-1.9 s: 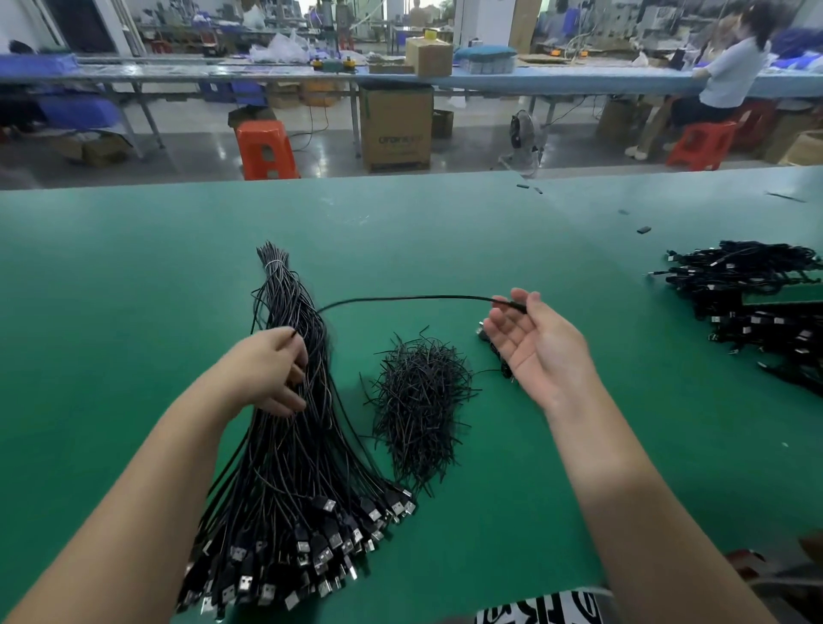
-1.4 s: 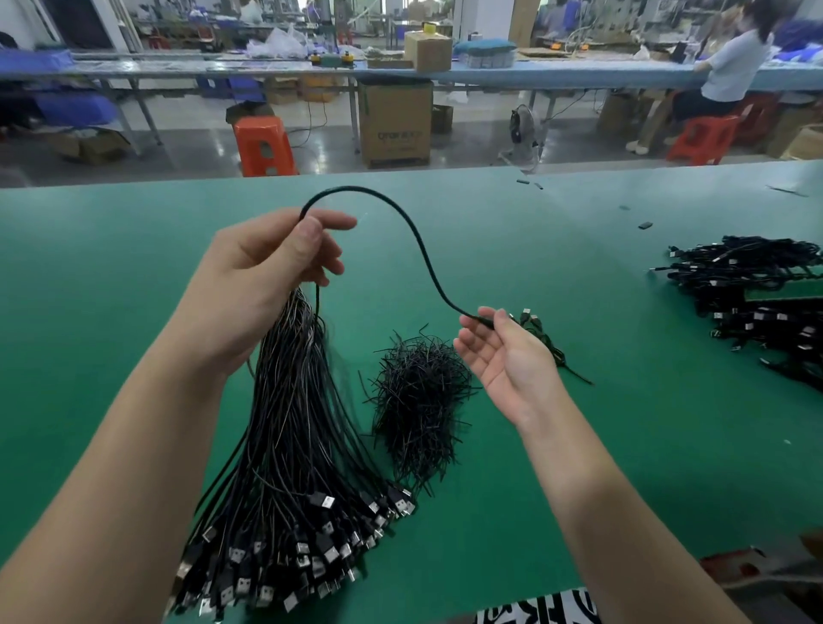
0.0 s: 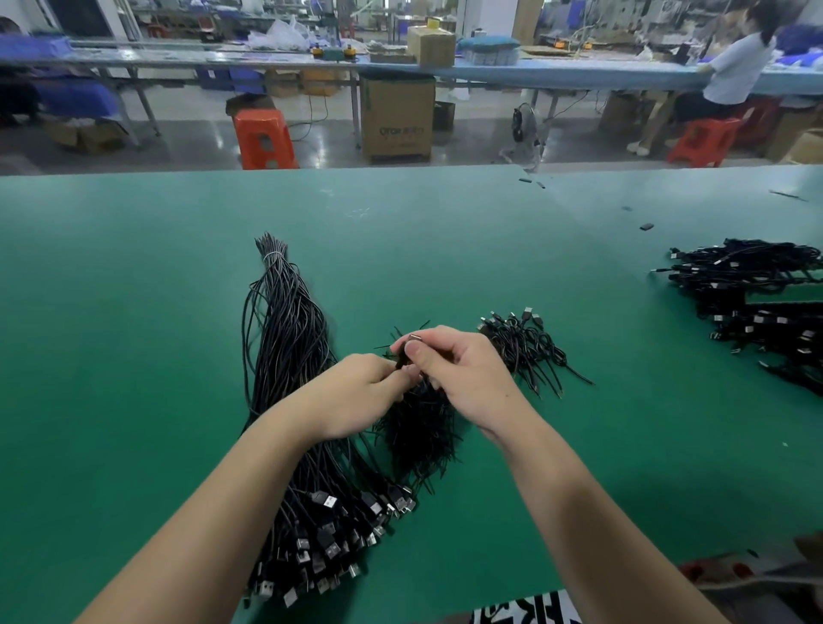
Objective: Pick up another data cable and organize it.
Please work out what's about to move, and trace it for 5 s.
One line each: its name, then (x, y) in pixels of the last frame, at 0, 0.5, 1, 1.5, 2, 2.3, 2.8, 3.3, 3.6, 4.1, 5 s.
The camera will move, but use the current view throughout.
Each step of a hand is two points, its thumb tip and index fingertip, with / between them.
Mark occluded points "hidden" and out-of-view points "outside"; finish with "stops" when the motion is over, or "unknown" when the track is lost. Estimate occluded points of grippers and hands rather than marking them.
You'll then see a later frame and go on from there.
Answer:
black USB data cable: (400, 367) (344, 367) (330, 383) (354, 372) (345, 392) (347, 408) (331, 392) (349, 373) (344, 381) (347, 374) (362, 382)
left hand: (414, 365)/(391, 396) (347, 319)/(381, 305) (264, 285)/(295, 305) (344, 363)/(367, 365) (329, 328)/(347, 352) (334, 417)/(336, 454) (304, 318)/(328, 321) (343, 374)/(363, 395) (335, 332)/(372, 338) (358, 338)/(369, 363) (377, 368)/(366, 373)
right hand: (409, 347)/(394, 349) (374, 364)/(345, 370) (350, 378)/(372, 419) (361, 372)/(370, 407) (356, 392)/(374, 424) (368, 396)/(383, 426) (351, 408)/(366, 440) (371, 374)/(378, 400) (351, 393)/(356, 424) (342, 415)/(347, 393) (378, 409)/(375, 389)

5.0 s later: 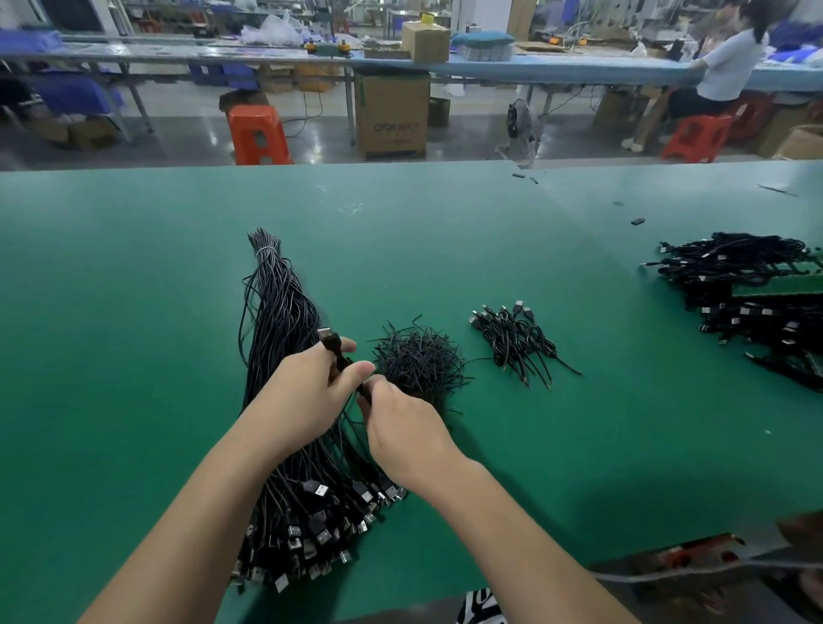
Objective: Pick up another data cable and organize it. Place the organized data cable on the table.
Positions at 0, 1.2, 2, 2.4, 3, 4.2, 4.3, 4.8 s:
black USB data cable: (352, 373) (430, 345) (422, 353) (408, 356) (387, 367) (383, 395) stops
black twist tie: hidden hidden (352, 378) (349, 381) (384, 378) (386, 383) (387, 378) (382, 392)
left hand: (366, 359)/(356, 363) (359, 394)/(365, 393) (349, 404)/(351, 408) (333, 380)/(344, 377) (380, 379)/(385, 390) (375, 377)/(381, 386) (375, 374)/(381, 383) (378, 381)/(381, 393)
right hand: (368, 399)/(365, 380) (430, 352)/(428, 382) (422, 363)/(427, 395) (409, 364)/(409, 394) (388, 372)/(379, 389) (387, 380)/(382, 410) (387, 380)/(386, 414) (378, 399)/(388, 406)

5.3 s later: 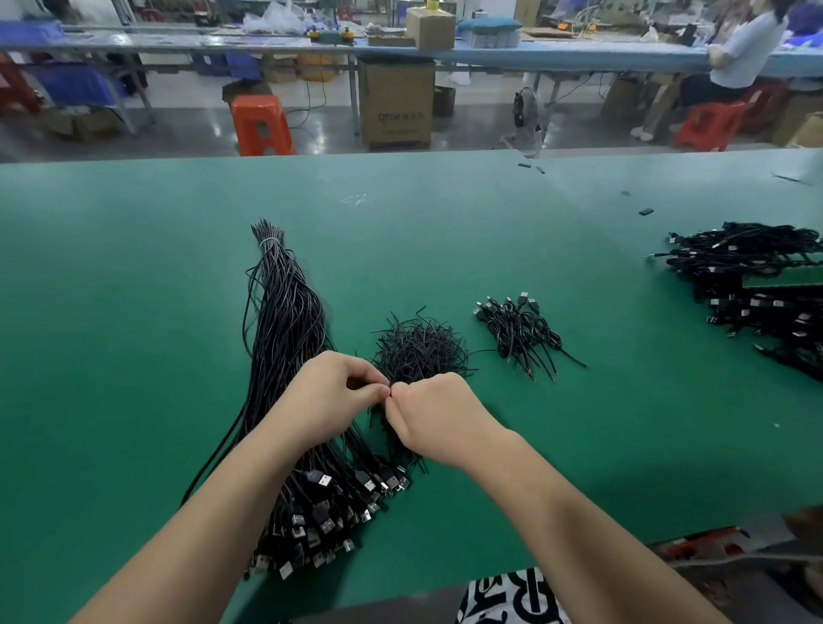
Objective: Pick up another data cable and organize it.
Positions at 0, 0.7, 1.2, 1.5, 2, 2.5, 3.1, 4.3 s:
black USB data cable: (386, 391) (391, 386) (387, 356) (402, 382) (387, 361) (382, 362) (399, 374) (391, 362)
black twist tie: (390, 387) (376, 384) (379, 358) (388, 366) (380, 356) (368, 351) (390, 358) (386, 363)
left hand: (386, 385)/(391, 390) (367, 371)/(369, 376) (373, 354)/(372, 361) (374, 367)/(376, 365) (366, 359)/(370, 360) (360, 350)/(364, 359) (375, 362)/(379, 359) (373, 358)/(376, 361)
right hand: (387, 394)/(406, 406) (371, 391)/(382, 385) (387, 354)/(380, 357) (387, 359)/(388, 358) (384, 348)/(380, 370) (376, 372)/(370, 354) (392, 350)/(394, 355) (381, 361)/(373, 378)

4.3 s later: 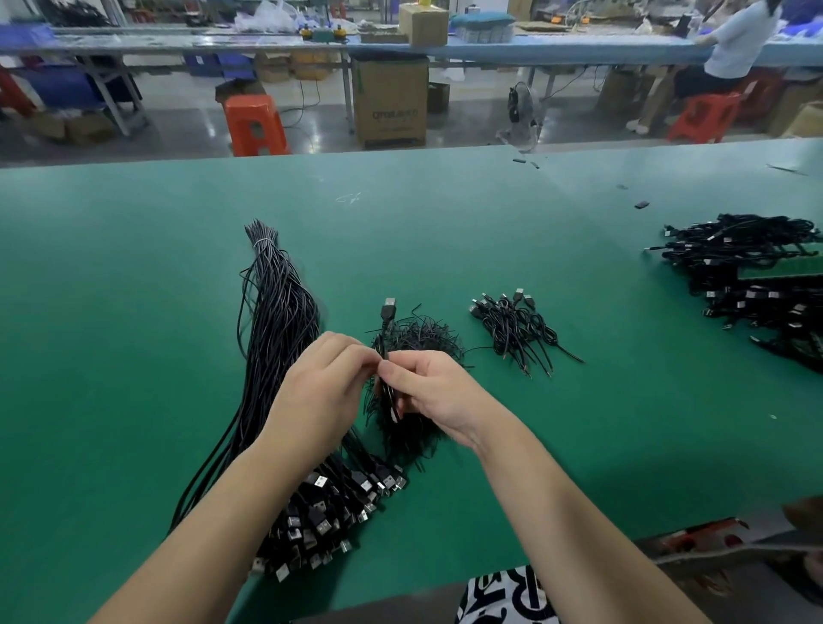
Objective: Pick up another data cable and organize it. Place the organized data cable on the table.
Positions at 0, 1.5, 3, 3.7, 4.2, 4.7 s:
black USB data cable: (385, 362) (523, 328) hidden hidden hidden hidden
black USB data cable: hidden hidden (337, 363) (377, 360) (416, 346) (399, 350)
left hand: (366, 358)/(369, 361) (312, 381)/(292, 355) (329, 363)/(345, 383) (315, 385)/(311, 394) (408, 410)/(400, 364) (411, 339)/(431, 363)
right hand: (374, 361)/(366, 378) (517, 316)/(534, 324) (376, 336)/(361, 348) (487, 251)/(472, 262) (420, 295)/(411, 295) (401, 325)/(393, 317)

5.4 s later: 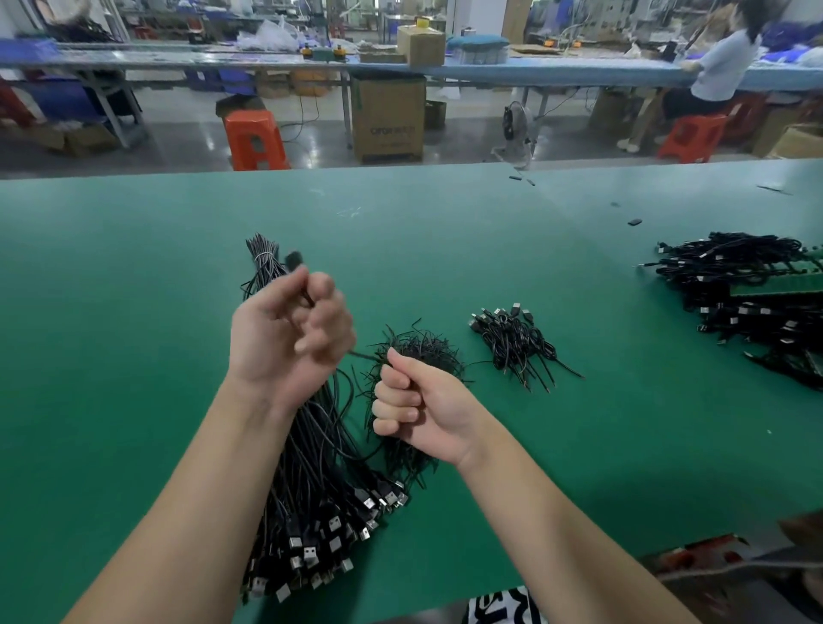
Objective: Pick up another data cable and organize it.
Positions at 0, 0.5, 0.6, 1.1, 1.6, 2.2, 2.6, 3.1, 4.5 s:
black USB data cable: (356, 354) (382, 372) (373, 362) (357, 361) (359, 389) (376, 371) (383, 375) (359, 366) (396, 383)
left hand: (321, 272)/(337, 296) (383, 381)/(382, 409) (375, 361)/(396, 381) (326, 306)/(370, 311) (357, 408)/(350, 442) (369, 328)/(389, 361) (379, 369)/(378, 399) (348, 321)/(378, 336) (405, 349)/(422, 387)
right hand: (382, 350)/(400, 384) (389, 352)/(397, 384) (385, 354)/(392, 387) (368, 376)/(387, 411) (373, 379)/(388, 400) (392, 377)/(407, 399) (391, 378)/(389, 396) (373, 398)/(365, 419) (369, 409)/(374, 377)

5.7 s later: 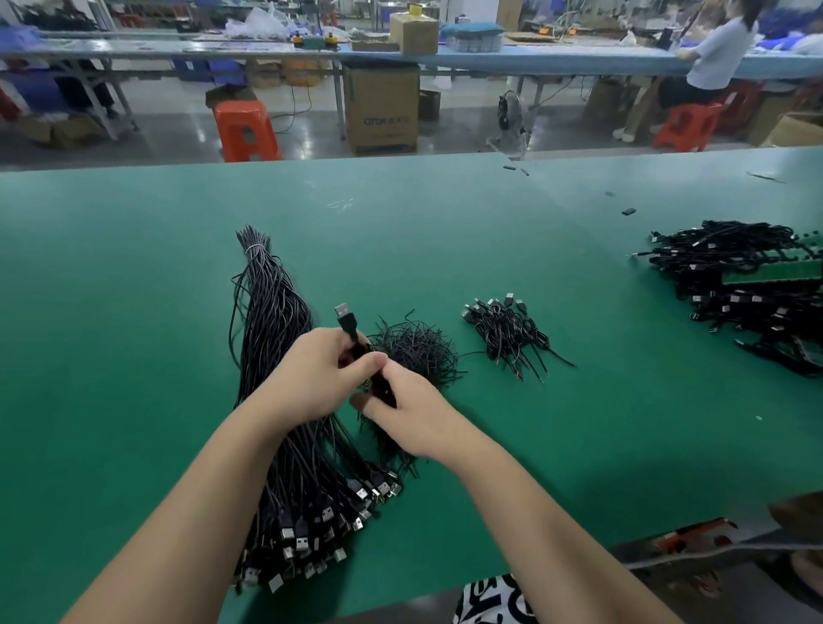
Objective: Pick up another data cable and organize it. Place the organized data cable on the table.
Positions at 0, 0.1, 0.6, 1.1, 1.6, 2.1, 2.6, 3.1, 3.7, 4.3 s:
black USB data cable: (374, 371) (371, 366) (410, 341) (419, 339) (422, 335) (374, 354) (394, 347) (396, 374) (380, 370) (381, 383)
black twist tie: hidden hidden hidden (352, 376) (338, 372) (358, 342) (384, 352) (394, 359) (385, 355) (386, 376)
left hand: (382, 353)/(365, 373) (378, 350)/(360, 372) (354, 355)/(356, 363) (350, 381)/(345, 384) (324, 376)/(325, 378) (359, 346)/(361, 343) (376, 356)/(377, 353) (365, 362)/(388, 364) (367, 344)/(377, 348) (385, 364)/(370, 369)
right hand: (355, 389)/(350, 374) (357, 378)/(347, 378) (408, 349)/(403, 374) (418, 346)/(413, 369) (424, 341)/(416, 362) (374, 366)/(369, 340) (393, 354)/(398, 372) (385, 361)/(396, 375) (376, 361)/(389, 388) (378, 383)/(392, 391)

